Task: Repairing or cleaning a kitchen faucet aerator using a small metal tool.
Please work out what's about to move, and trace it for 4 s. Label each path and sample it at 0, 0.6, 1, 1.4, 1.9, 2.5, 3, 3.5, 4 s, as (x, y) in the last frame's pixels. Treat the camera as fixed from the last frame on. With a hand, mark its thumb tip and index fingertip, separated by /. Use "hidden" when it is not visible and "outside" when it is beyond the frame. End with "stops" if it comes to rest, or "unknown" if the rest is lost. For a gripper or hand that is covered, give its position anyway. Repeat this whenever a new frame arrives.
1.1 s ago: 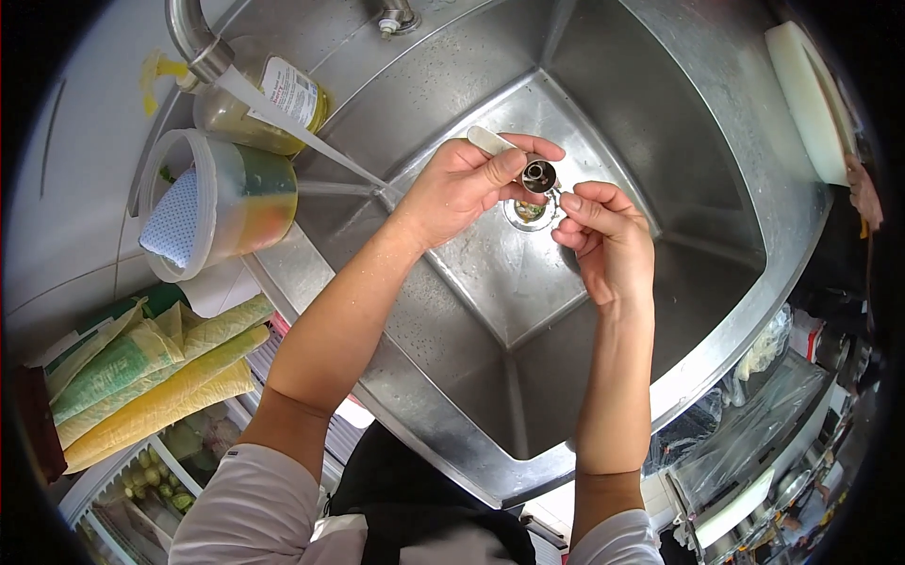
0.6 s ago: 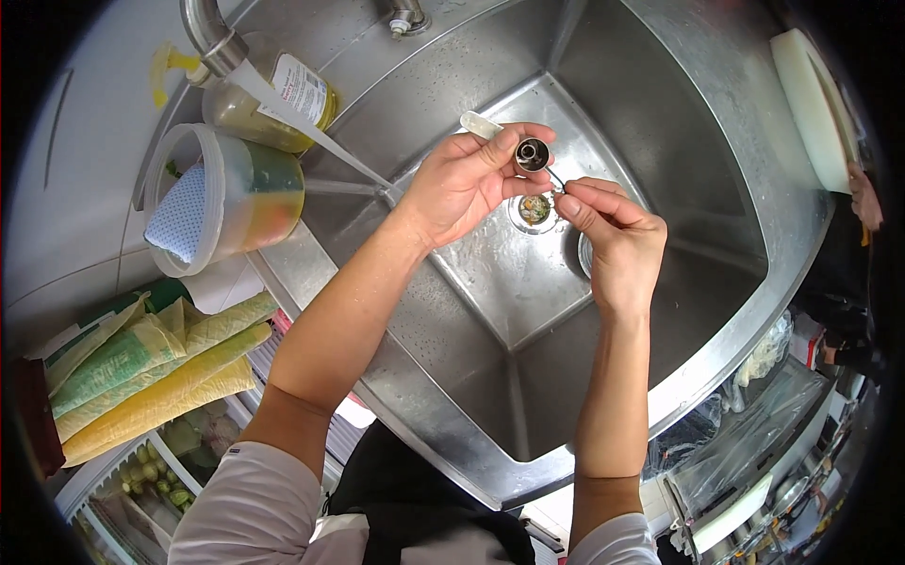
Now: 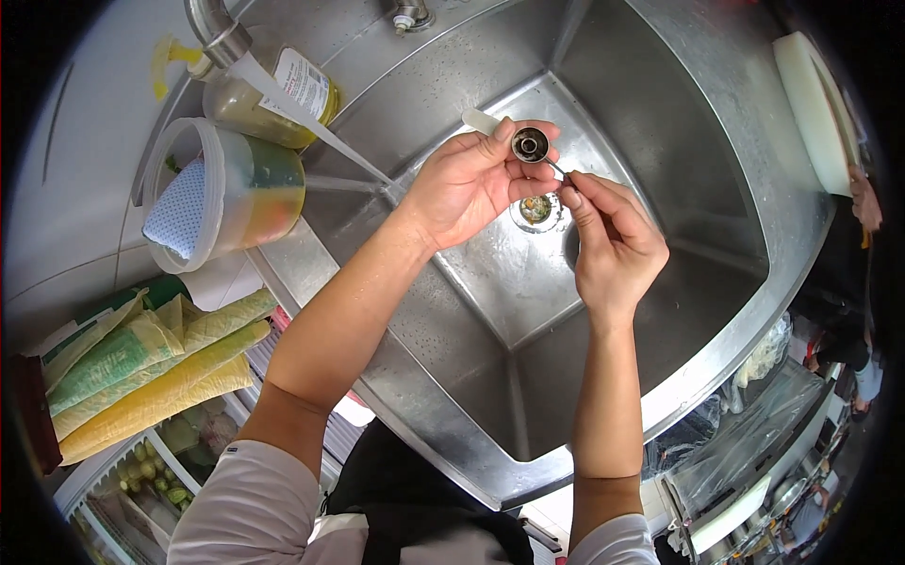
metal faucet lever handle: (527, 144) (529, 150) (531, 149) (533, 152) (539, 164) (532, 155) (545, 174) (543, 164) (540, 166)
small black hex key: (557, 168) (555, 181) (558, 178) (561, 183) (564, 192) (556, 184) (560, 199) (557, 187) (562, 188)
left hand: (497, 119)/(550, 135) (498, 122)/(550, 144) (498, 121)/(550, 138) (504, 123)/(549, 142) (510, 131)/(555, 150) (503, 126)/(550, 143) (523, 145)/(559, 158) (518, 140)/(552, 150) (510, 136)/(552, 153)
right hand: (568, 193)/(574, 179) (569, 200)/(574, 195) (571, 194)/(580, 191) (572, 196)/(581, 191) (589, 195)/(571, 200) (564, 197)/(564, 185) (575, 200)/(569, 207) (566, 198)/(565, 184) (573, 191)/(569, 184)

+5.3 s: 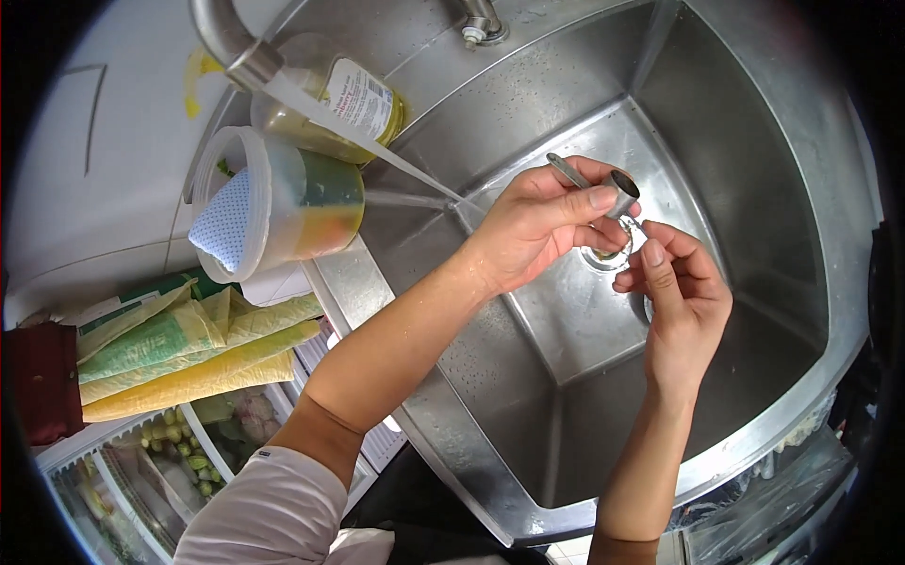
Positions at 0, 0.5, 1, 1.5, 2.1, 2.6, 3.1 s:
metal faucet lever handle: (614, 192) (459, 83) (455, 50) (464, 51) (463, 54) (482, 51) (478, 54)
small black hex key: (635, 223) (497, 88) (488, 54) (499, 58) (494, 65) (513, 67) (507, 65)
left hand: (599, 191)/(625, 183) (431, 83)/(465, 94) (421, 51)/(455, 61) (434, 52)/(460, 67) (435, 54)/(468, 61) (455, 60)/(475, 59) (466, 60)/(473, 57)
right hand: (651, 243)/(648, 223) (628, 252)/(634, 236) (613, 263)/(619, 244) (613, 262)/(619, 246) (612, 263)/(621, 247) (612, 238)/(620, 228) (524, 57)/(527, 84)

